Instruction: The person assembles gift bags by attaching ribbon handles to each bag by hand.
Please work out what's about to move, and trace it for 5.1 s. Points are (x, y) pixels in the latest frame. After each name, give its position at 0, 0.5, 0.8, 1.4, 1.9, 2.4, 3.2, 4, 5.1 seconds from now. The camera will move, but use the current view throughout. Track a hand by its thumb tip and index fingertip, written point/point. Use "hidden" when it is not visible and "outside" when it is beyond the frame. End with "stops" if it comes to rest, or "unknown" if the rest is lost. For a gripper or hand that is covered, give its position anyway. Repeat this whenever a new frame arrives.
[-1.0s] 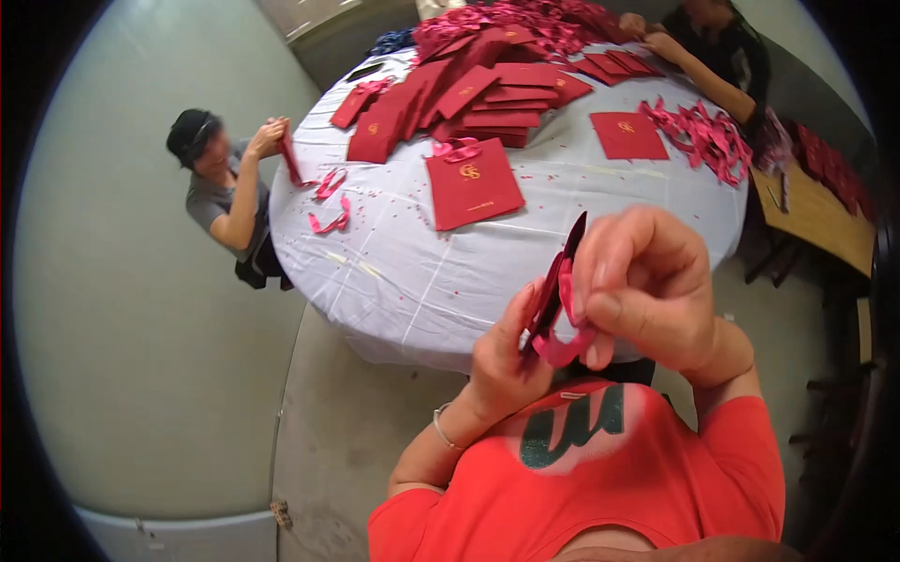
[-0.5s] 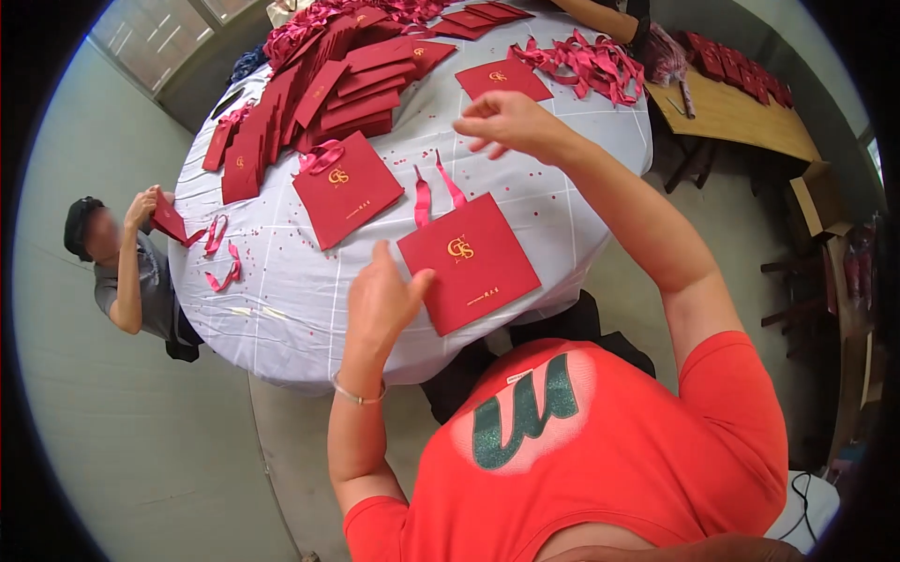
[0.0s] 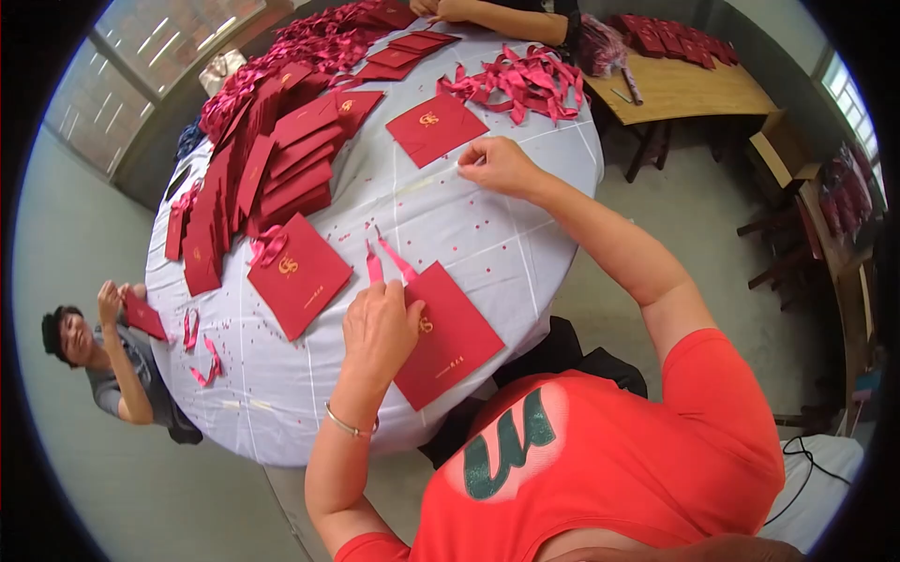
pink ribbon handle: hidden hidden (462, 94) (454, 184) (453, 164) (430, 196) (430, 196) (430, 196) (442, 263)
right hand: (463, 170)/(466, 165) (478, 106)/(487, 95) (473, 110)/(486, 101) (497, 219)/(495, 209) (451, 205)/(459, 198) (446, 281)/(447, 275) (432, 287)/(428, 279) (434, 303)/(429, 297) (410, 287)/(421, 285)

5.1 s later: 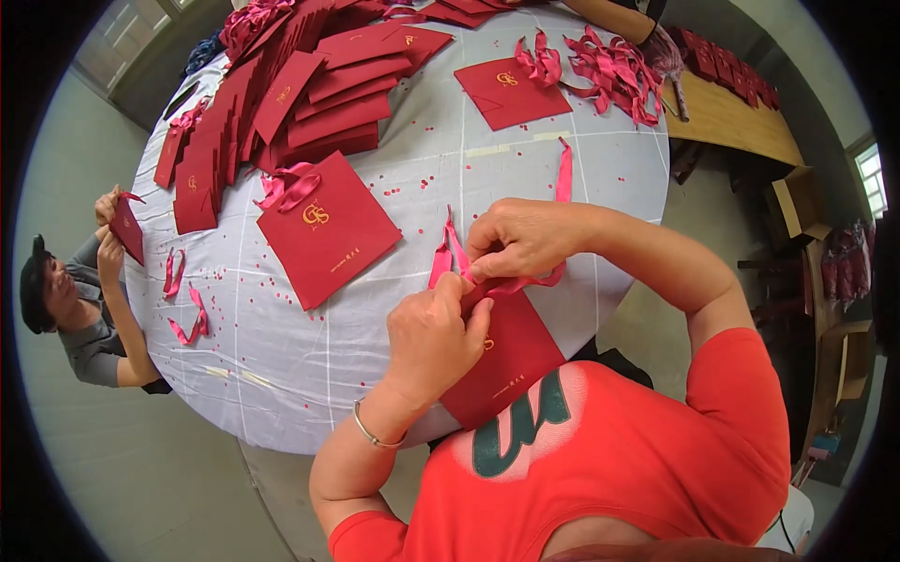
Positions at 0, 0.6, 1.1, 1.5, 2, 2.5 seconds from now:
pink ribbon handle: (558, 267) (562, 277) (533, 263) (532, 261) (514, 247) (454, 268)
left hand: (484, 302)/(464, 294) (493, 305)/(476, 297) (497, 301)/(477, 290) (492, 298)/(479, 283) (484, 295)/(477, 285) (482, 292)/(472, 290)
right hand: (479, 273)/(486, 270) (483, 302)/(504, 290) (447, 204)/(453, 207) (470, 183)/(472, 192) (530, 235)/(543, 260) (486, 291)/(481, 264)

